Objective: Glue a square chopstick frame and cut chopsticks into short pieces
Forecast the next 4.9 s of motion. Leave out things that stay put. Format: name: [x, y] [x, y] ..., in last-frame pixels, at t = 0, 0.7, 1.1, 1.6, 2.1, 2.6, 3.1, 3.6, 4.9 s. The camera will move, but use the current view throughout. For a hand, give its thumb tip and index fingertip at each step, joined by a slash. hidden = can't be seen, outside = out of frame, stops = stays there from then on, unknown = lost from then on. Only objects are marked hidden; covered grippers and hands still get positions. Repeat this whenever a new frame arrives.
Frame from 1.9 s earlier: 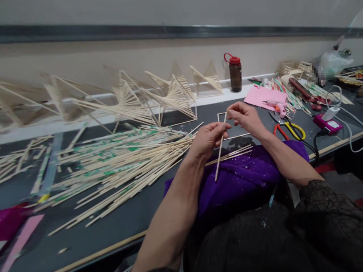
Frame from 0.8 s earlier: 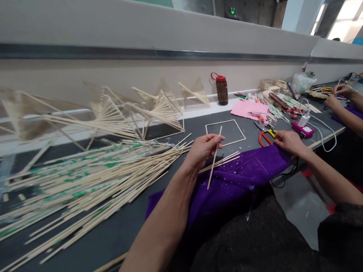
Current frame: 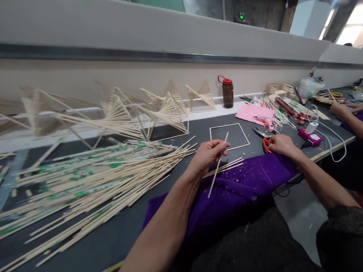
short wooden chopstick: [218, 165] [217, 160] [213, 156] [217, 150] [203, 163] [196, 163] [205, 163] [200, 158] [192, 157]
scissors with red and yellow handles: [266, 140] [260, 117] [229, 111] [226, 109] [210, 132] [190, 139] [206, 140] [196, 139] [181, 136]
left hand: [230, 142]/[230, 146] [225, 138]/[225, 142] [217, 136]/[220, 138] [222, 132]/[224, 137] [202, 124]/[206, 129] [175, 121]/[188, 127] [194, 118]/[205, 128] [184, 112]/[199, 122] [169, 116]/[181, 125]
right hand: [271, 145]/[272, 146] [264, 128]/[265, 127] [222, 117]/[230, 120] [220, 121]/[226, 124] [210, 141]/[213, 144] [246, 166]/[242, 162] [249, 172]/[240, 166] [248, 164]/[238, 159] [206, 202]/[199, 193]

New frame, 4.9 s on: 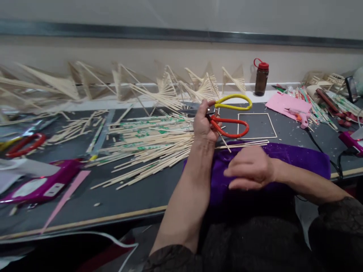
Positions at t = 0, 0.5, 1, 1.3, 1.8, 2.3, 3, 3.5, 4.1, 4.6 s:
short wooden chopstick: [221, 137] [228, 145] [222, 122] [223, 128] [225, 127] hidden hidden hidden hidden hidden
scissors with red and yellow handles: [217, 113] [236, 119] [246, 121] [251, 123] [247, 128] [249, 129] stops
left hand: [207, 93]/[216, 104] [239, 105]/[238, 111] [232, 108]/[232, 105] [230, 110]/[229, 108] [232, 117]/[227, 115] [234, 121]/[232, 121] [236, 121]/[235, 124] [238, 123]/[235, 121] [238, 120]/[236, 126] [240, 120]/[237, 130]
right hand: [230, 182]/[225, 172] [246, 135]/[242, 106] unknown

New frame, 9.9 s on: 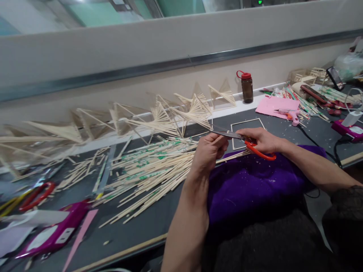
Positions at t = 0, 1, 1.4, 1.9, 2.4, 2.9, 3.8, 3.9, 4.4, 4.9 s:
right hand: [247, 147]/[234, 140] [246, 147]/[236, 141] [250, 145]/[237, 138] [253, 146]/[238, 138] [248, 148]/[238, 139] [241, 152]/[234, 137] [246, 147]/[235, 138] [245, 148]/[235, 138] [242, 153]/[234, 136] [245, 148]/[234, 138]

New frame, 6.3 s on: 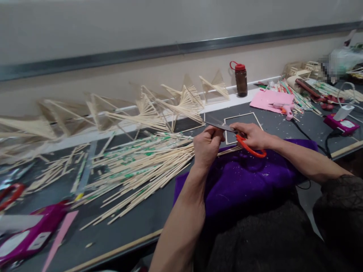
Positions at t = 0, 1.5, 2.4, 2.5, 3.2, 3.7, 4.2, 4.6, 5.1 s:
right hand: [237, 141]/[229, 134] [236, 142]/[229, 135] [233, 150]/[227, 133] [233, 149]/[227, 135] [236, 143]/[229, 135] [232, 149]/[227, 132] stops

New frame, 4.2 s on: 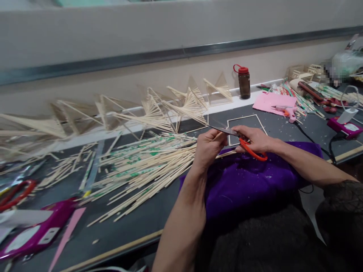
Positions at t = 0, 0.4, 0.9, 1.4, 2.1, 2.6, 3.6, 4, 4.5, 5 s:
short wooden chopstick: hidden hidden hidden [223, 137] [223, 140] [216, 153] [233, 151] [232, 148] [203, 139] [205, 139]
scissors with red and yellow handles: [239, 137] [239, 138] [238, 138] [238, 137] [241, 135] [243, 128] [250, 117] [247, 121] [250, 119] [247, 123]
long wooden chopstick: hidden hidden hidden hidden hidden hidden [226, 155] [223, 154] [199, 118] [197, 123]
left hand: [229, 131]/[227, 141] [231, 134]/[226, 146] [228, 133]/[226, 143] [228, 133]/[225, 137] [228, 133]/[228, 137] [225, 128]/[225, 134] [240, 150]/[239, 151] [239, 149]/[239, 152] [202, 109]/[209, 116] [188, 113]/[193, 112]
right hand: [236, 151]/[230, 134] [237, 153]/[229, 135] [235, 151]/[230, 137] [235, 150]/[230, 135] [239, 147]/[232, 135] [240, 139]/[236, 130] [246, 126]/[245, 116] [245, 130]/[243, 119] [245, 129]/[243, 119] [243, 132]/[240, 122]

